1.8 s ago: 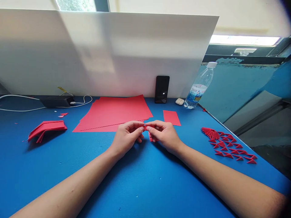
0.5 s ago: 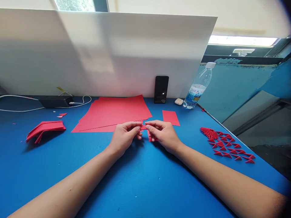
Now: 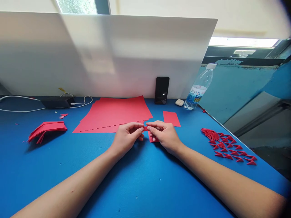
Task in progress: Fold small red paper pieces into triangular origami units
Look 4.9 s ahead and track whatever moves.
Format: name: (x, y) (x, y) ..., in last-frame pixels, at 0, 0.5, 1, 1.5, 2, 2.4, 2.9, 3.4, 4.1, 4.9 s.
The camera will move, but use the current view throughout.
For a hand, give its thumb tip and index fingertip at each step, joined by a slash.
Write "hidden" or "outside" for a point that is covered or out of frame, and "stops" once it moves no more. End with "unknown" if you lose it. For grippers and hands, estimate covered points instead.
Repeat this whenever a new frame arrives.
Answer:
left hand: (145, 128)/(145, 127) (144, 127)/(145, 127) (143, 128)/(145, 127) (144, 129)/(146, 129) (145, 129)/(147, 130) (145, 130)/(147, 130) (145, 131)/(147, 131) stops
right hand: (148, 127)/(145, 125) (148, 126)/(145, 125) (147, 127)/(145, 127) (146, 128)/(145, 129) (146, 127)/(146, 131) (146, 127)/(147, 132) stops

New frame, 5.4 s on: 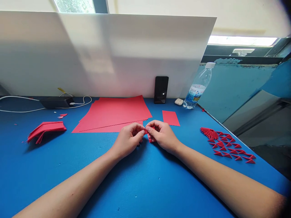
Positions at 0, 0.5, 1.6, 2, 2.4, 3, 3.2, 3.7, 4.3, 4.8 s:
small folded red paper piece: (146, 131) (146, 130) (144, 127) (147, 125) (144, 125) (142, 125) (142, 125) (143, 127) stops
left hand: (146, 132)/(147, 132) (147, 131)/(146, 132) (143, 126)/(143, 129) (147, 130)/(145, 131) (146, 129)/(144, 132) (143, 125)/(141, 127) (142, 127)/(140, 122) (141, 127)/(142, 123) (144, 126)/(145, 123) (145, 127)/(145, 127)
right hand: (145, 127)/(146, 130) (145, 127)/(146, 130) (145, 128)/(146, 130) (147, 124)/(148, 127) (145, 128)/(144, 129) (145, 129)/(141, 124) (146, 128)/(144, 126) (145, 130)/(143, 125) (148, 124)/(146, 128) (146, 127)/(145, 129)

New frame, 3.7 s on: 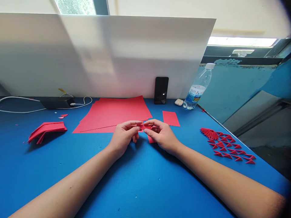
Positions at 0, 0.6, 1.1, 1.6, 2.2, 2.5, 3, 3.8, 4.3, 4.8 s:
left hand: (141, 128)/(142, 123) (144, 126)/(145, 123) (145, 128)/(146, 128) (145, 128)/(144, 128) (144, 127)/(143, 128) (142, 126)/(143, 128) (143, 129)/(142, 124) (143, 128)/(143, 126) (147, 130)/(147, 131) (146, 129)/(145, 129)
right hand: (145, 131)/(144, 125) (148, 124)/(146, 128) (146, 127)/(145, 129) stops

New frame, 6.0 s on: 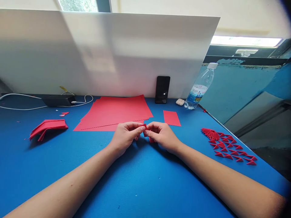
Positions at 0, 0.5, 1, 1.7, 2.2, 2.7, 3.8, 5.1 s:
small folded red paper piece: (145, 128) (145, 130) (146, 136) stops
left hand: (146, 128)/(146, 127) (146, 128)/(147, 127) (147, 131)/(147, 132) (147, 132)/(145, 135) stops
right hand: (144, 131)/(145, 133) (144, 131)/(145, 132) (146, 129)/(147, 132) (145, 129)/(149, 133) (144, 131)/(148, 135) (144, 130)/(147, 136) (144, 130)/(147, 137) (145, 132)/(148, 139)

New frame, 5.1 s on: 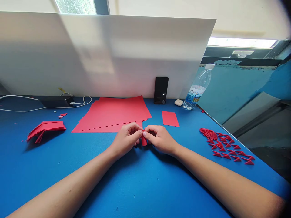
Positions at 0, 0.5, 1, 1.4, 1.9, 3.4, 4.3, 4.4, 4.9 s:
small folded red paper piece: (144, 139) (144, 139) (144, 139) (144, 140) (144, 139) (143, 131) stops
right hand: (144, 133)/(147, 140) (144, 134)/(147, 140) (144, 134)/(147, 140) (144, 133)/(148, 140) (143, 133)/(147, 140) (145, 129)/(144, 133) (145, 129)/(147, 135) stops

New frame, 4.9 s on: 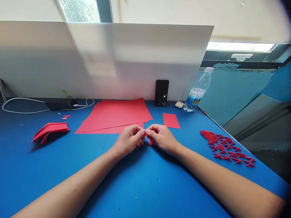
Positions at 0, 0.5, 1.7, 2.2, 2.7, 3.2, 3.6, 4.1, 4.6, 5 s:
left hand: (146, 130)/(144, 136) (144, 127)/(142, 133) (145, 128)/(145, 130) (145, 131)/(144, 137) (147, 132)/(145, 125) stops
right hand: (146, 130)/(148, 137) (149, 126)/(150, 132) (147, 127)/(150, 131) (149, 127)/(150, 133) (147, 129)/(148, 126) (146, 130)/(146, 129) (147, 128)/(146, 128) (146, 134)/(145, 127) (148, 138)/(141, 135) (144, 136)/(143, 137)

